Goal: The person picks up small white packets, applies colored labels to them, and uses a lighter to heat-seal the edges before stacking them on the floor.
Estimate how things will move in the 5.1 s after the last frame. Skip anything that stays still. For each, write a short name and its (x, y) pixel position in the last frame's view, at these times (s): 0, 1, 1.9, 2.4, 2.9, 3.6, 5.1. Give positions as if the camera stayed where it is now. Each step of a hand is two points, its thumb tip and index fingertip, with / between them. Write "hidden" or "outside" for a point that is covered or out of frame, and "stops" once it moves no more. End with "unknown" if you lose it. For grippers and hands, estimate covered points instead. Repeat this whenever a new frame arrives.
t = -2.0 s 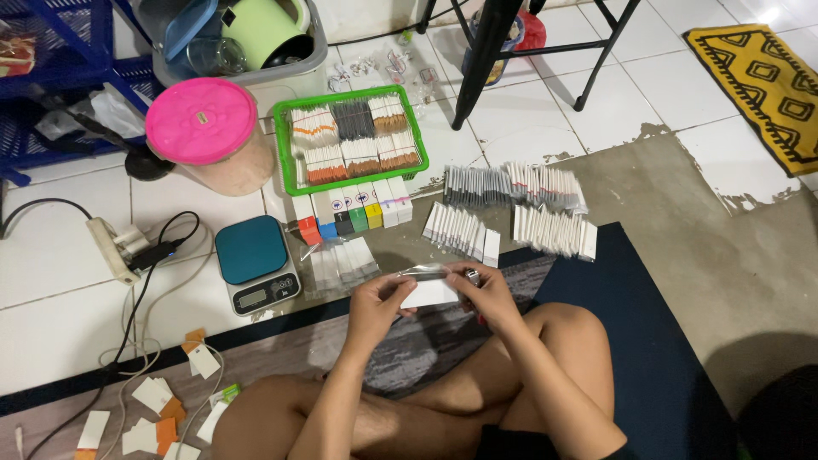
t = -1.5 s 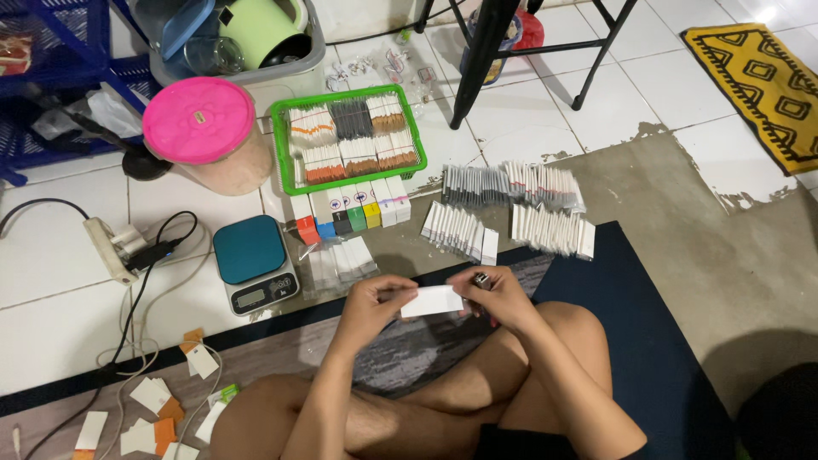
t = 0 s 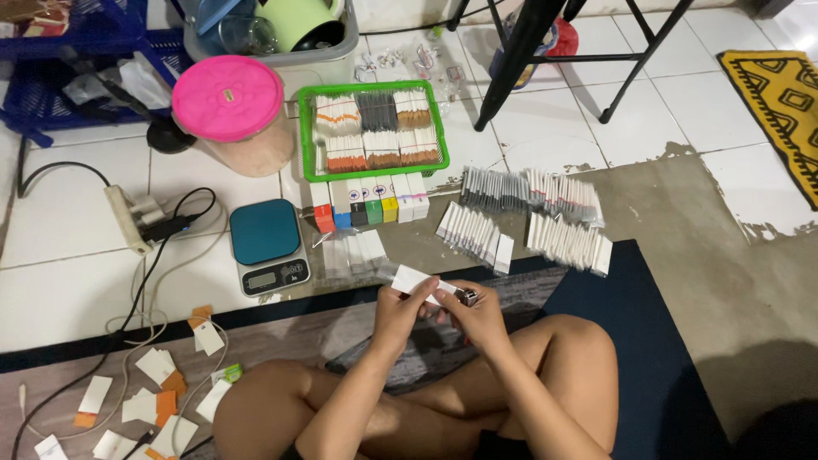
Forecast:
small metal stapler with red tip: (467, 299) (473, 301) (472, 279) (471, 281) (470, 284) (481, 279) (501, 277)
white packet in clear sleeve: (419, 285) (413, 273) (435, 313) (432, 302) (430, 296) (437, 297) (477, 267)
left hand: (437, 279)/(434, 295) (397, 262)/(397, 260) (428, 278)/(430, 277) (411, 272)/(426, 267) (436, 282)/(434, 282) (444, 290)/(443, 291) (446, 297)/(424, 275)
right hand: (435, 293)/(434, 287) (449, 282)/(445, 269) (436, 279)/(439, 279) (440, 274)/(447, 266) (438, 271)/(445, 267) (502, 251)/(495, 267) (487, 268)/(488, 272)

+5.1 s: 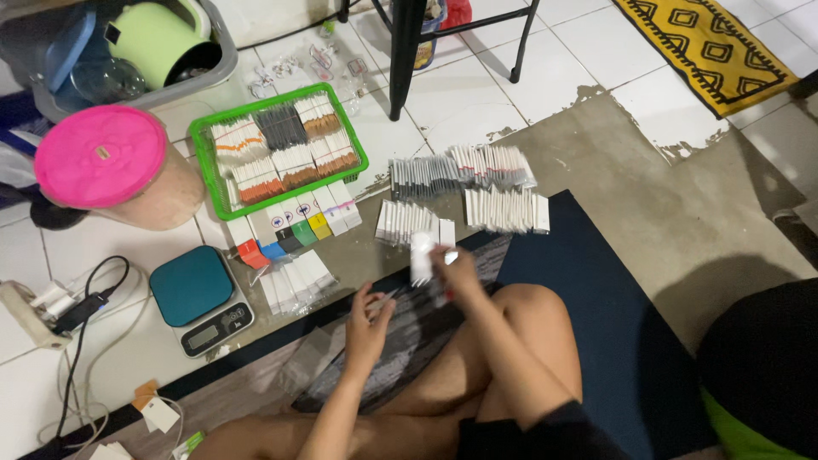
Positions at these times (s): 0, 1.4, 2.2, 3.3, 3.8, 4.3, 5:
small metal stapler with red tip: (449, 261) (453, 233) (373, 269) (411, 289) (412, 293) (400, 307) (417, 288)
white packet in clear sleeve: (422, 258) (442, 234) stops
white packet in clear sleeve: (317, 270) (317, 270) (317, 270) (362, 283) (362, 280) (360, 275) (376, 275)
left hand: (393, 300)/(368, 283) (402, 305)/(395, 293) (435, 361)/(428, 362) (341, 281)/(342, 283) (333, 282)/(328, 276) (325, 283)/(322, 279) (344, 285)/(337, 282)
right hand: (432, 256)/(435, 259) (440, 227)/(448, 226) (364, 269)/(362, 255) (380, 289)/(380, 276) (377, 289)/(381, 277) (370, 285)/(373, 279) (388, 272)/(389, 270)

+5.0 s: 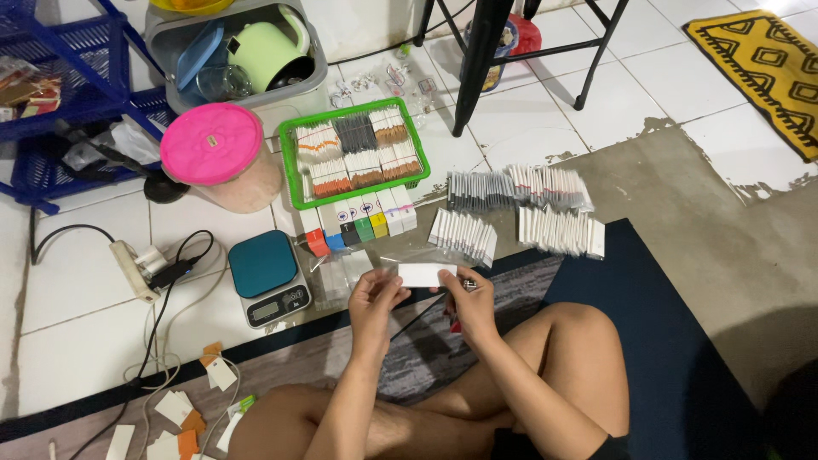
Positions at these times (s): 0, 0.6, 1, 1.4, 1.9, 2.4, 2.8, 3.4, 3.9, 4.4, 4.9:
small metal stapler with red tip: (465, 289) (470, 286) (466, 290) (470, 285) (484, 279) (477, 286) (480, 288) (494, 299) (482, 292) (463, 297) (463, 302)
white packet in clear sleeve: (426, 275) (424, 281) (424, 290) (423, 294) (434, 288) (429, 295) (430, 296) (440, 322) (424, 297) (418, 290) (416, 287)
left hand: (398, 278)/(392, 275) (401, 282)/(400, 283) (410, 286)/(408, 282) (407, 284)/(408, 283) (412, 289)/(411, 285) (405, 293)/(403, 291) (413, 290)/(411, 284) (421, 322)/(423, 317) (415, 303)/(414, 290) (413, 290)/(412, 300) (405, 285)/(411, 306)
right hand: (440, 270)/(440, 270) (445, 272)/(445, 270) (439, 281)/(440, 275) (439, 279)/(442, 276) (449, 271)/(449, 267) (443, 278)/(445, 274) (447, 282)/(444, 277) (462, 306)/(455, 303) (437, 306)/(437, 292) (425, 299)/(424, 289) (427, 295)/(426, 289)

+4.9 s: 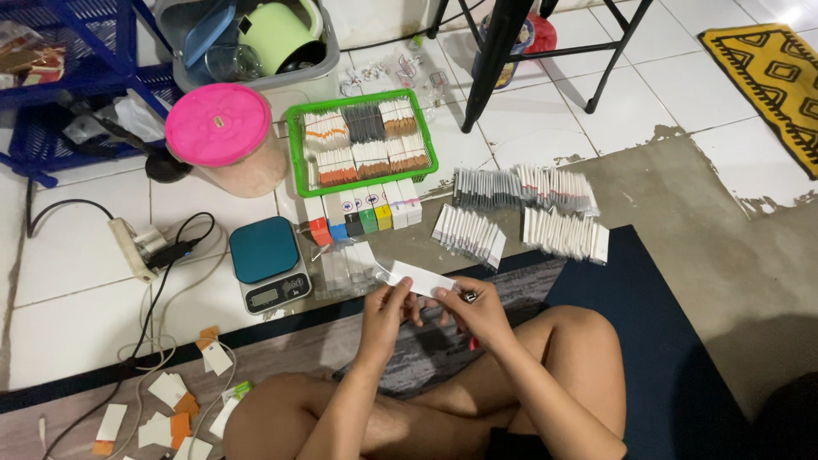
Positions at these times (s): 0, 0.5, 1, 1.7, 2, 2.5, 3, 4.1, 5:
small metal stapler with red tip: (469, 299) (455, 310) (453, 312) (510, 319) (496, 307) (474, 288) (471, 292) (466, 305) (474, 284)
white packet in clear sleeve: (421, 281) (409, 285) (412, 282) (408, 286) (431, 315) (437, 324) (435, 324) (425, 306) (430, 309)
left hand: (411, 278)/(417, 300) (410, 275)/(415, 291) (385, 273)/(386, 280) (394, 275)/(393, 272) (424, 291)/(420, 288) (436, 294)/(434, 287) (434, 294)/(434, 300) (427, 286)/(426, 289) (435, 295)/(432, 297)
right hand: (434, 290)/(433, 284) (425, 299)/(424, 305) (425, 298)/(424, 296) (480, 314)/(483, 300) (469, 309)/(464, 302) (437, 291)/(437, 283) (435, 300)/(437, 295) (438, 281)/(439, 281) (493, 248)/(478, 261)

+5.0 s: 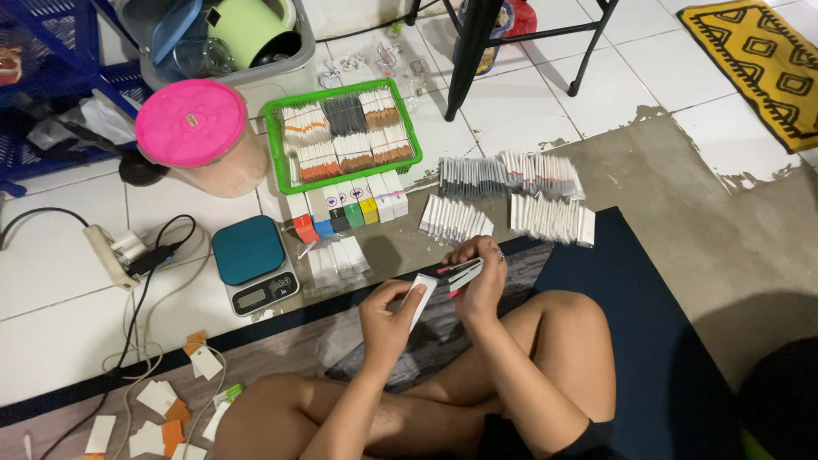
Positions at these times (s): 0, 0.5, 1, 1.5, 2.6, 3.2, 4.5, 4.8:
small metal stapler with red tip: (461, 273) (453, 280) (454, 274) (458, 295) (489, 227) (493, 229) (427, 269) (446, 271)
white packet in clear sleeve: (418, 300) (416, 301) (430, 304) (431, 293) (479, 225) stops
white packet in clear sleeve: (353, 256) (353, 256) (353, 256) (353, 256) (353, 256) (353, 256) (401, 273) (400, 274)
left hand: (423, 286)/(420, 288) (431, 288)/(431, 290) (437, 305)/(435, 287) (424, 292)/(418, 278) (455, 307)/(446, 284) (458, 317)/(453, 299) (374, 261)/(371, 258) (370, 263)/(370, 261)
right hand: (479, 236)/(464, 249) (477, 244)/(460, 267) (474, 238)/(464, 263) (440, 287)/(442, 281) (477, 225)/(487, 217) (475, 226)/(479, 226) (406, 273)/(409, 272) (417, 271)/(418, 273)

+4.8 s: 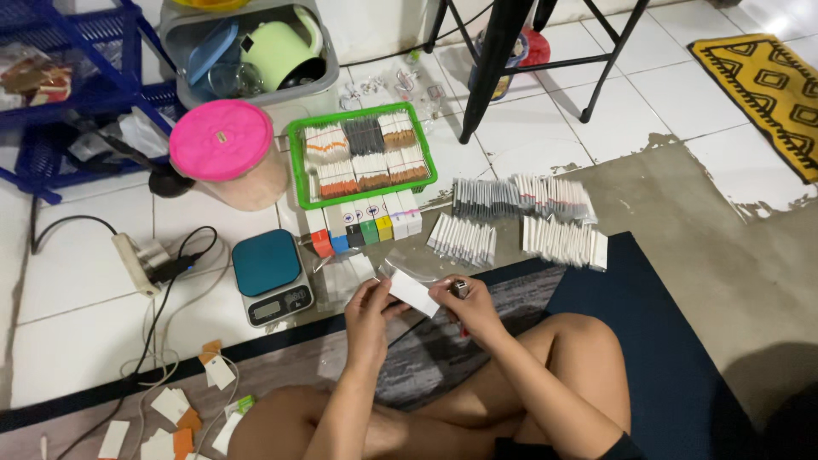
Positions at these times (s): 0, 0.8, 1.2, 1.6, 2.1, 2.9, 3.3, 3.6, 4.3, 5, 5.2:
small metal stapler with red tip: (459, 291) (477, 297) (490, 301) (498, 293) (499, 299) (514, 313) (508, 319) (494, 310) (469, 323) (464, 333) (466, 334)
white packet in clear sleeve: (413, 293) (435, 308) (439, 306) (444, 300) (445, 303) (458, 333) (453, 328) (435, 305) (419, 305) stops
left hand: (386, 280)/(386, 279) (425, 300)/(421, 296) (427, 301)/(424, 295) (421, 300)/(418, 296) (422, 304)/(421, 301) (434, 328)/(436, 323) (435, 332)/(440, 322) (436, 307)/(419, 290) (447, 311)/(443, 306) (404, 290)/(405, 297) (403, 290)/(405, 292)
right hand: (430, 290)/(431, 292) (445, 302)/(450, 298) (457, 299)/(456, 294) (466, 288)/(465, 284) (467, 291)/(467, 289) (484, 318)/(480, 313) (473, 338)/(468, 320) (455, 313)/(459, 302) (431, 318)/(431, 310) stops

